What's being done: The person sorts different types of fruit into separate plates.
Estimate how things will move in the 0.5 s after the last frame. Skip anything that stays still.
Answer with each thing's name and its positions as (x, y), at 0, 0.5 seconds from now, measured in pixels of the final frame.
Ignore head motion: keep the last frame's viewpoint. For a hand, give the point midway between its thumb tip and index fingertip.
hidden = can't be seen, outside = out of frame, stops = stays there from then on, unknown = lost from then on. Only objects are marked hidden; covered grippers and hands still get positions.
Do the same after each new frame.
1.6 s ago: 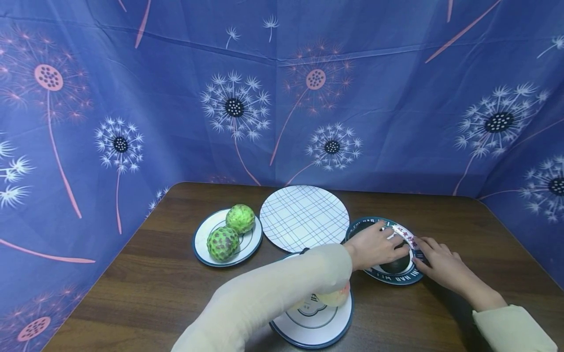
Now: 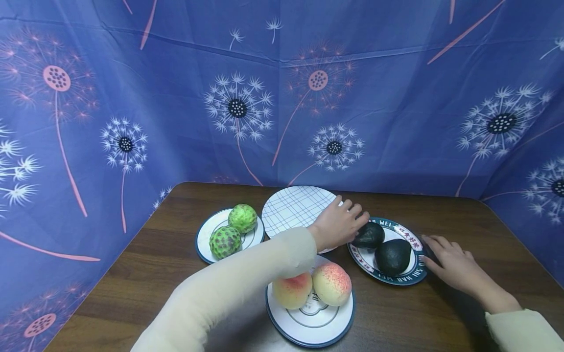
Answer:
left hand: (369, 226) (322, 207)
right hand: (429, 251) (438, 243)

